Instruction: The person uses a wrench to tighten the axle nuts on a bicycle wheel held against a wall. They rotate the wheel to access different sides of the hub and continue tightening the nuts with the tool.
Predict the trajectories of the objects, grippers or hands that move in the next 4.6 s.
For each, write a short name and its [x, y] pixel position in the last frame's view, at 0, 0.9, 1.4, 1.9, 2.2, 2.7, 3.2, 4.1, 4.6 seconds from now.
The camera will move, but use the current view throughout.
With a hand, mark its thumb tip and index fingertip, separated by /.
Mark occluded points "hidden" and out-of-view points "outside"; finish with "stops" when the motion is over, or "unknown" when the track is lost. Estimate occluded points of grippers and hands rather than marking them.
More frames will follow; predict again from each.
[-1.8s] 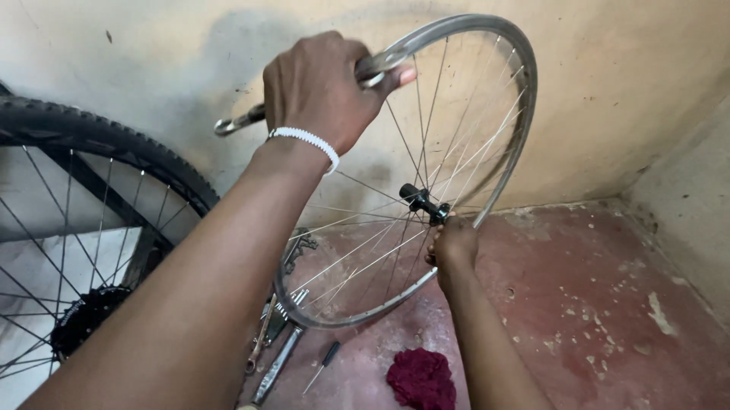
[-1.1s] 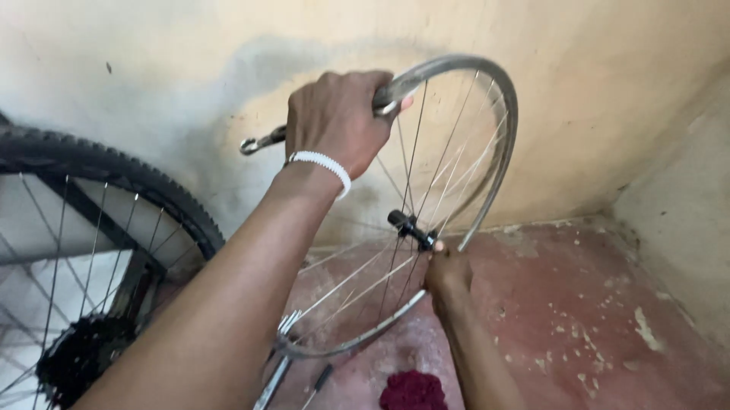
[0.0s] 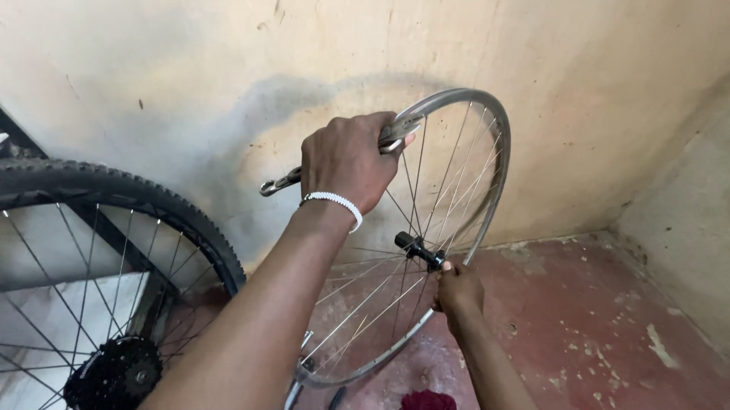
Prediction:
silver bicycle wheel without tire: [417, 249] [418, 249] [424, 246] [432, 244] [445, 240] [449, 241] [440, 240] [430, 240] [428, 241]
dark flat cone wrench: [340, 158] [344, 159] [333, 161] [365, 157] [396, 139] [404, 140] [406, 138] [406, 129] [377, 145]
silver combination wrench: [331, 165] [335, 167] [320, 167] [343, 164] [377, 145] [384, 145] [390, 131] [419, 129] [584, 165]
left hand: [403, 143]/[396, 123] [403, 136]/[395, 122] [394, 146]/[382, 128] [403, 162]/[396, 136] [422, 161]/[432, 103] [417, 153]/[450, 103] [426, 150]/[463, 105] [421, 140]/[432, 98] [384, 143]/[408, 104]
right hand: [442, 264]/[440, 271] [451, 260]/[435, 282] [448, 199]/[442, 189] [408, 159]/[405, 143] [440, 125]/[441, 118] [443, 142]/[444, 125] [439, 144]/[444, 140] [458, 127]/[465, 111] [628, 104]/[603, 120]

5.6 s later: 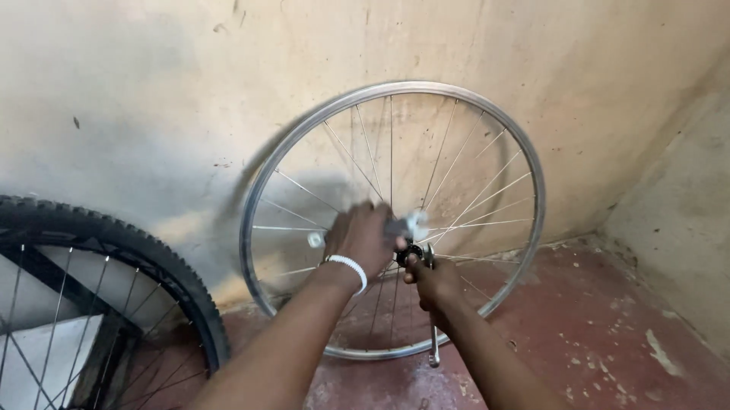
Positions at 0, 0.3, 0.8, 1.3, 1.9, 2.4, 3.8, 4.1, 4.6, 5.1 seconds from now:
dark flat cone wrench: [370, 231] [362, 271] [371, 279] [379, 286] [374, 270] stops
silver combination wrench: [432, 307] [425, 314] [418, 317] [416, 329] [430, 313] [440, 298] [425, 306] [424, 307] stops
left hand: [387, 244]/[386, 219] [387, 278]/[375, 268] [386, 287]/[380, 277] [398, 297]/[386, 286] [388, 271]/[388, 269] [396, 270]/[391, 269] [402, 264]/[392, 274] [400, 265]/[389, 275] [400, 264]/[391, 273] [396, 268]/[394, 273]
right hand: [409, 258]/[408, 273] [410, 263]/[409, 273] [416, 253]/[412, 277] [422, 272]/[422, 290] [416, 261]/[429, 270] [414, 265]/[416, 269] [428, 276]/[416, 282] [423, 277]/[410, 281] [422, 275]/[413, 281] [413, 265]/[407, 282]

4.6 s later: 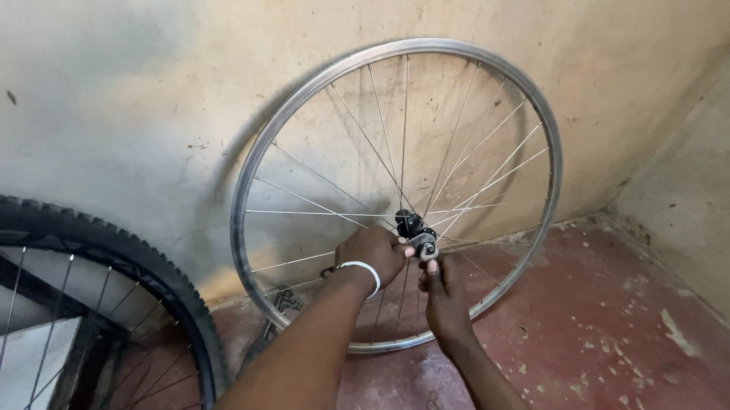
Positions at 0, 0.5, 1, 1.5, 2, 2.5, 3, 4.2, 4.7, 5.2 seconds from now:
silver bicycle wheel without tire: [409, 223] [409, 223] [409, 223] [409, 223] [409, 223] [409, 223] [409, 223] [419, 217] [421, 215] [426, 213]
dark flat cone wrench: [379, 256] [381, 261] [379, 254] [380, 249] [383, 250] [384, 248] [384, 245] [387, 238] [389, 236] [393, 235]
silver combination wrench: [438, 294] [433, 292] [438, 292] [442, 287] [440, 288] [456, 282] [455, 282] [491, 262] [492, 273] [463, 281]
left hand: [408, 250]/[398, 260] [404, 254]/[402, 261] [406, 251]/[398, 258] [407, 249]/[394, 260] [415, 250]/[388, 263] [417, 250]/[394, 256] [417, 248]/[394, 255] [415, 240]/[402, 241] [421, 239]/[405, 237] [421, 238]/[410, 240]
right hand: [433, 261]/[423, 268] [423, 251]/[416, 270] [422, 250]/[412, 268] [428, 257]/[423, 276] [422, 255]/[420, 278] [425, 255]/[423, 263] [427, 254]/[422, 256] [448, 261]/[469, 267] [451, 230]/[441, 251] [445, 234]/[441, 243]

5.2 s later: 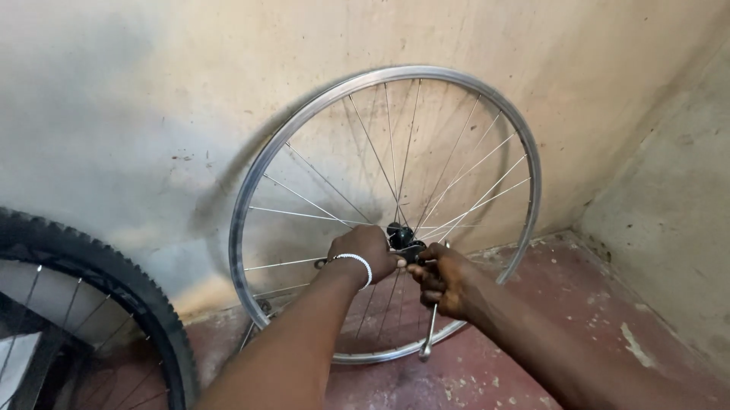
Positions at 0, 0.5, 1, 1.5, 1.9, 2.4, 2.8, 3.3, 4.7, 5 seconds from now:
silver bicycle wheel without tire: [400, 236] [400, 239] [399, 240] [400, 240] [400, 239] [408, 241] [405, 237] [416, 248] [505, 239] [498, 300]
dark flat cone wrench: [368, 255] [374, 264] [372, 268] [371, 266] [371, 266] [370, 269] [380, 288] [376, 295] outside outside
silver combination wrench: [436, 301] [429, 306] [443, 306] [426, 314] [431, 310] [459, 299] [442, 315] [440, 334] [589, 373] outside
left hand: [396, 259]/[385, 260] [398, 266]/[387, 269] [402, 269]/[389, 266] [399, 267]/[393, 267] [402, 267]/[393, 268] [409, 271]/[401, 243] [419, 277]/[412, 242] [417, 274]/[422, 244] [389, 292]/[415, 179] [323, 347]/[346, 307]
right hand: [419, 254]/[415, 263] [418, 255]/[417, 265] [416, 271]/[422, 272] [425, 259]/[416, 267] [414, 264]/[420, 273] [430, 252]/[436, 249] [427, 252]/[424, 266] [440, 262]/[429, 277] [549, 216]/[535, 256] [658, 251]/[640, 294]

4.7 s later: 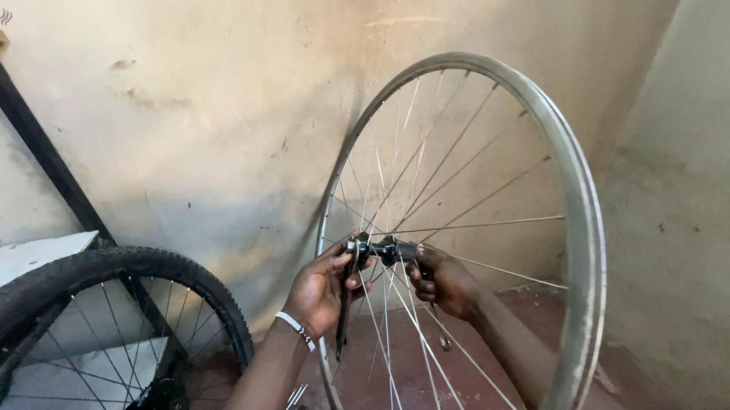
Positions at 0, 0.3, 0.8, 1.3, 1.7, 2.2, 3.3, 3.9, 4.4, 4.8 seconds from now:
silver bicycle wheel without tire: [386, 249] [373, 260] [367, 262] [380, 263] [384, 260] [388, 264] [400, 269] [400, 269] [399, 269] [397, 282]
dark flat cone wrench: [346, 302] [340, 315] [347, 323] [352, 313] [355, 315] [358, 317] [362, 313] [365, 315] [362, 315] [361, 324]
silver combination wrench: [429, 301] [429, 308] [428, 311] [435, 325] [441, 339] [435, 314] [472, 313] [471, 300] [471, 296] [533, 278]
left hand: [349, 258]/[361, 233] [335, 276]/[341, 267] [333, 280]/[347, 264] [343, 275]/[358, 253] [348, 273]/[354, 262] [352, 274]/[359, 263] [365, 274]/[376, 250] [369, 275]/[379, 252] [367, 274]/[377, 253] [371, 287]/[377, 265]
right hand: [414, 245]/[409, 259] [417, 250]/[414, 261] [414, 254]/[405, 262] [421, 266]/[405, 264] [423, 264]/[413, 268] [427, 271]/[418, 276] [431, 278]/[425, 282] [431, 265]/[426, 274] [431, 258]/[431, 278] [503, 192]/[481, 231]

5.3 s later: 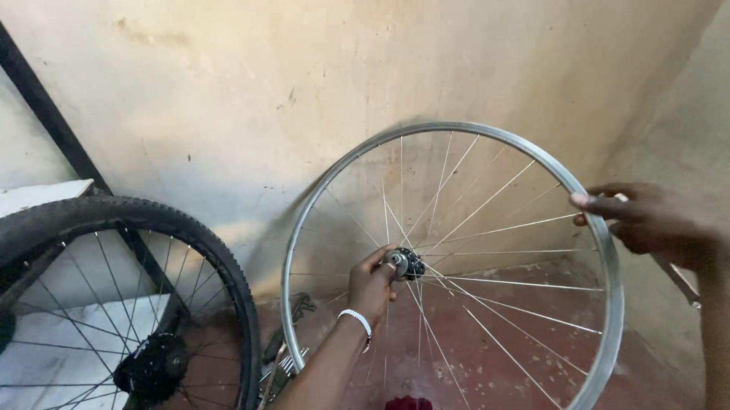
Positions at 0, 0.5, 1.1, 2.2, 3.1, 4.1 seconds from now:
silver bicycle wheel without tire: [411, 265] [399, 253] [399, 246] [397, 241] stops
dark flat cone wrench: [381, 290] [366, 289] [372, 271] [384, 263] stops
silver combination wrench: [660, 260] [558, 271] [510, 261] [413, 283] [417, 282] [452, 319]
left hand: [394, 266]/[398, 247] [386, 267]/[394, 246] [393, 260]/[398, 243] [400, 257]/[406, 240] stops
right hand: [576, 202]/[575, 210] [541, 239]/[531, 226] [510, 231]/[507, 223] [403, 259]/[411, 261] [406, 252]/[414, 263] [427, 277]/[429, 283]

